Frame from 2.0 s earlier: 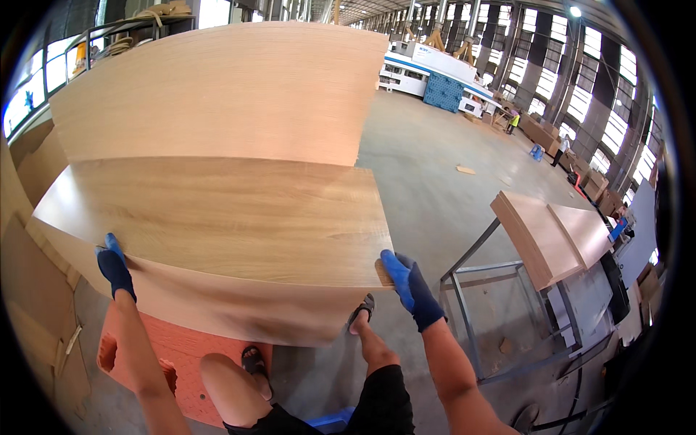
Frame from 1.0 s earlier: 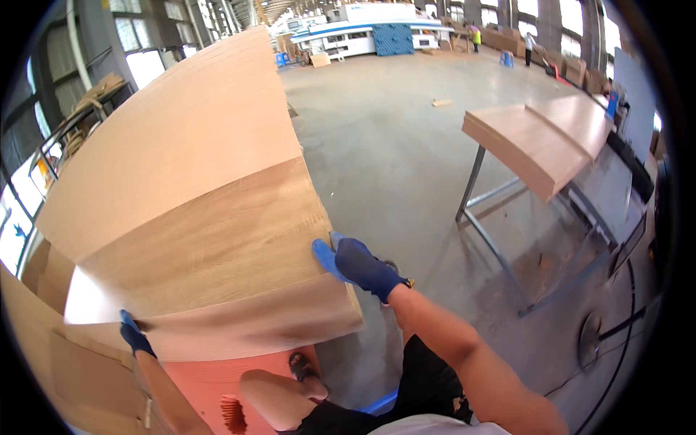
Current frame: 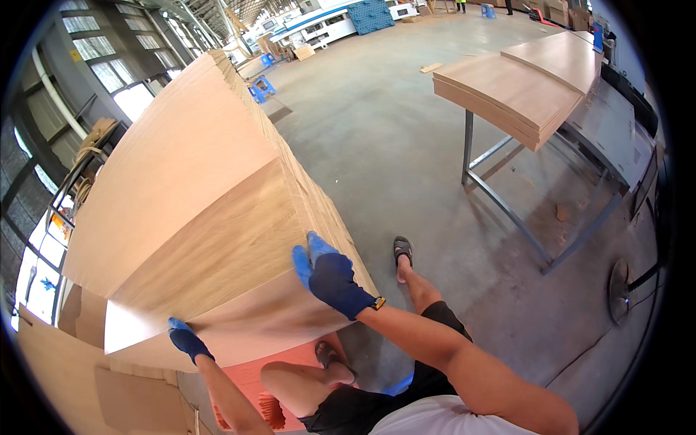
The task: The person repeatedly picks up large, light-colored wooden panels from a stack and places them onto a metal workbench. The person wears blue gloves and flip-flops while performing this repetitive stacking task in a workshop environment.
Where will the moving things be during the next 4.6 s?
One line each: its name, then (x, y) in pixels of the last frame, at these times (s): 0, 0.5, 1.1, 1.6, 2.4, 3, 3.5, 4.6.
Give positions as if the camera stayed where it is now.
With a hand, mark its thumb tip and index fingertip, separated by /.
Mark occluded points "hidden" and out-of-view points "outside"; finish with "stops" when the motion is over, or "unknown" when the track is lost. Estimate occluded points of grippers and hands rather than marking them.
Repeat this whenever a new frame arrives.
light wood-grain panel: (557, 58) (557, 58) (557, 58) (525, 79) (448, 167) (271, 305) (243, 278) (195, 268)
left hand: (169, 317)/(181, 325) (172, 318)/(181, 325) (173, 317)/(180, 323) (219, 338)/(222, 336) (424, 276)/(440, 275) (167, 385)/(170, 368) (165, 376)/(168, 365) (153, 323)/(161, 330)
right hand: (300, 251)/(314, 238) (303, 250)/(316, 234) (388, 275)/(386, 266) (555, 131)/(526, 134) (473, 295)/(456, 284) (607, 178)/(590, 161) (341, 319)/(327, 320) (307, 224)/(328, 230)

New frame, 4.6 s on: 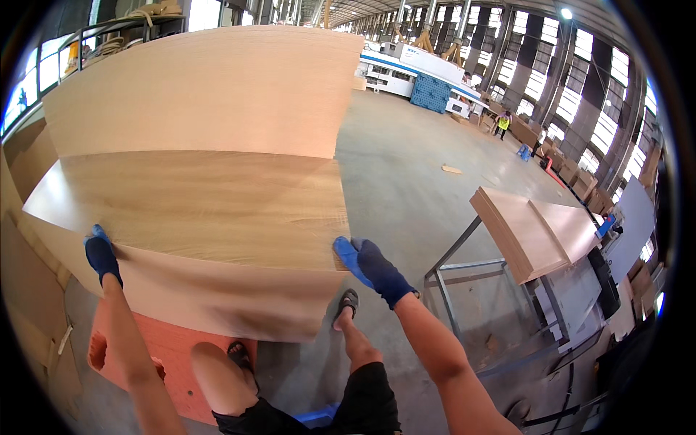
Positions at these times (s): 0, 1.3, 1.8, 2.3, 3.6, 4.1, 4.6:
light wood-grain panel: (185, 204) (199, 195) (187, 195) stops
light wood-grain panel: (569, 226) (569, 226) (569, 226) (569, 226) (504, 270) (476, 263) (340, 306)
left hand: (95, 224)/(97, 237) (88, 219)/(95, 238) (87, 220)/(94, 240) (87, 221)/(93, 230) (430, 329)/(437, 328) (357, 333)/(379, 336) (62, 302)/(67, 290)
right hand: (340, 241)/(348, 257) (327, 277)/(339, 264) (363, 331)/(345, 330) (401, 306)/(379, 300) (443, 364)/(433, 367) (544, 320)/(525, 306) (540, 334)/(532, 319)

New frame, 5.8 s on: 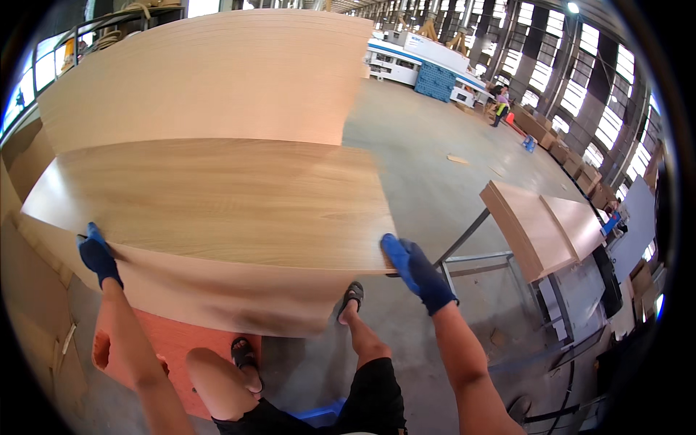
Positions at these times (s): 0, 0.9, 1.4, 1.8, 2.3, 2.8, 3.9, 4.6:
light wood-grain panel: (212, 199) (186, 191) (193, 180) (205, 185) (206, 186) (206, 186) (206, 186) hidden
light wood-grain panel: (576, 223) (576, 223) (576, 223) (576, 223) (576, 223) (557, 232) (471, 272) (277, 254)
left hand: (90, 224)/(88, 230) (73, 219)/(79, 238) (78, 222)/(90, 236) (197, 292)/(196, 281) (295, 365)/(298, 369) (302, 367)/(304, 368) (263, 342)/(271, 340) (68, 295)/(76, 277)
right hand: (387, 239)/(384, 255) (336, 241)/(349, 260) (332, 239)/(338, 256) (344, 294)/(349, 272) (464, 320)/(447, 315) (550, 274)/(525, 271) (537, 342)/(511, 333) (334, 345)/(301, 346)

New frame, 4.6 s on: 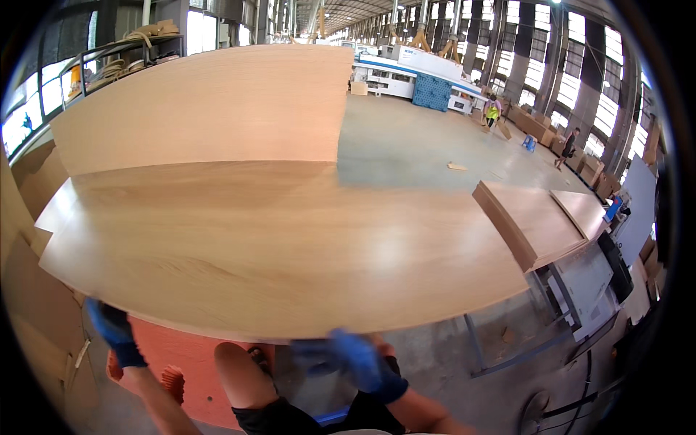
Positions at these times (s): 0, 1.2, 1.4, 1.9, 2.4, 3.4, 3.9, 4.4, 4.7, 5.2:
light wood-grain panel: (283, 256) (209, 208) (208, 206) (212, 201) (219, 202) stops
light wood-grain panel: (580, 211) (580, 211) (580, 211) (580, 211) (580, 211) (580, 211) (580, 211) (547, 221) (542, 220) (508, 247)
left hand: (90, 299)/(98, 284) (93, 232)/(98, 243) (92, 232)/(96, 245) (89, 232)/(99, 246) (134, 269)/(139, 264) (310, 365)/(314, 368) (305, 363)/(307, 365) (304, 364)/(305, 366) (313, 365)/(315, 366) (455, 300)/(462, 310)
right hand: (334, 330)/(305, 333) (343, 231)/(343, 236) (340, 231)/(345, 235) (341, 229)/(341, 235) (354, 279)/(342, 284) (457, 326)/(443, 325) (466, 315)/(450, 315) (553, 273)/(533, 273) (545, 255)/(529, 260) (472, 326)/(449, 327)

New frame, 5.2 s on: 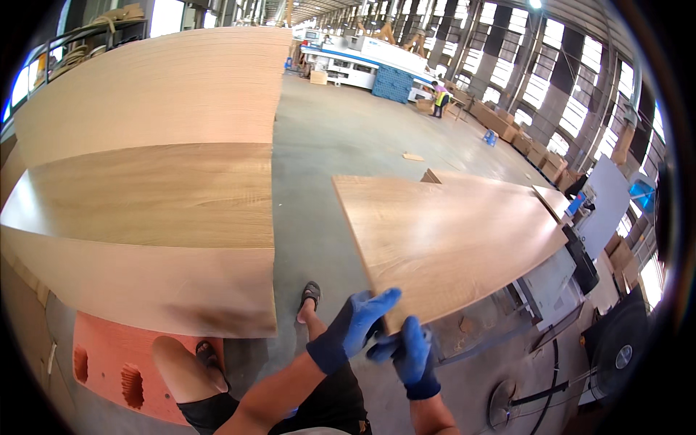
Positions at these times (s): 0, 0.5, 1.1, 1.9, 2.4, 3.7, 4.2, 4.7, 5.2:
light wood-grain panel: (451, 237) (304, 276) (215, 232) (155, 195) (158, 202) (153, 185) stops
left hand: (389, 295)/(398, 305) (81, 314)/(88, 302) (73, 284)/(75, 274) (54, 221)/(54, 228) (47, 224)/(50, 236) (191, 317)/(194, 315) (223, 345)/(228, 346) stops
right hand: (411, 322)/(387, 322) (529, 308)/(513, 293) (232, 342)/(212, 340) (325, 197)/(326, 212) (288, 202)/(299, 229) (275, 337)/(275, 334) (380, 335)/(374, 333) (370, 332)/(365, 330) (400, 321)/(389, 319)

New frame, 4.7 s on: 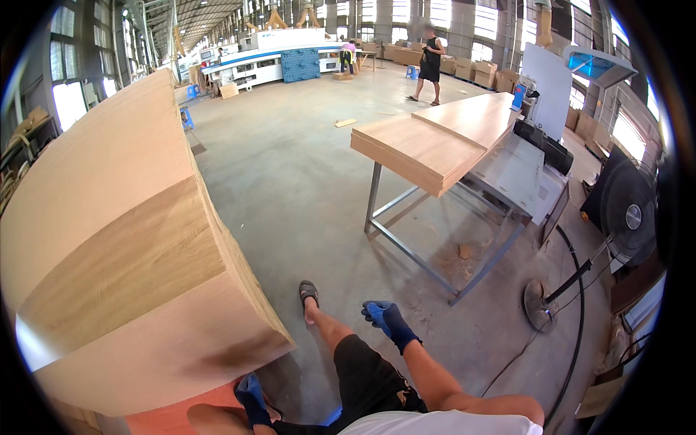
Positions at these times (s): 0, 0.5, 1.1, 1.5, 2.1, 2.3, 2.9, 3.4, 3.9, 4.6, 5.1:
light wood-grain panel: (470, 117) (470, 117) (440, 139) (434, 143) (341, 238) (305, 259) (141, 324) (132, 296) (86, 322) (126, 260) (145, 248)
left hand: (251, 376)/(255, 376) (252, 379)/(256, 379) (255, 380)/(260, 383) (286, 357)/(290, 356) (262, 345)/(275, 333) (203, 376)/(211, 367) unknown
right hand: (370, 304)/(365, 305) (392, 282)/(382, 284) (462, 185)/(440, 195) (446, 192)/(427, 207) (402, 310)/(387, 300) (481, 253)/(456, 251) (457, 233)/(438, 222) (284, 337)/(272, 338) (287, 219)/(280, 227) (311, 150)/(301, 145) (310, 193)/(302, 180)

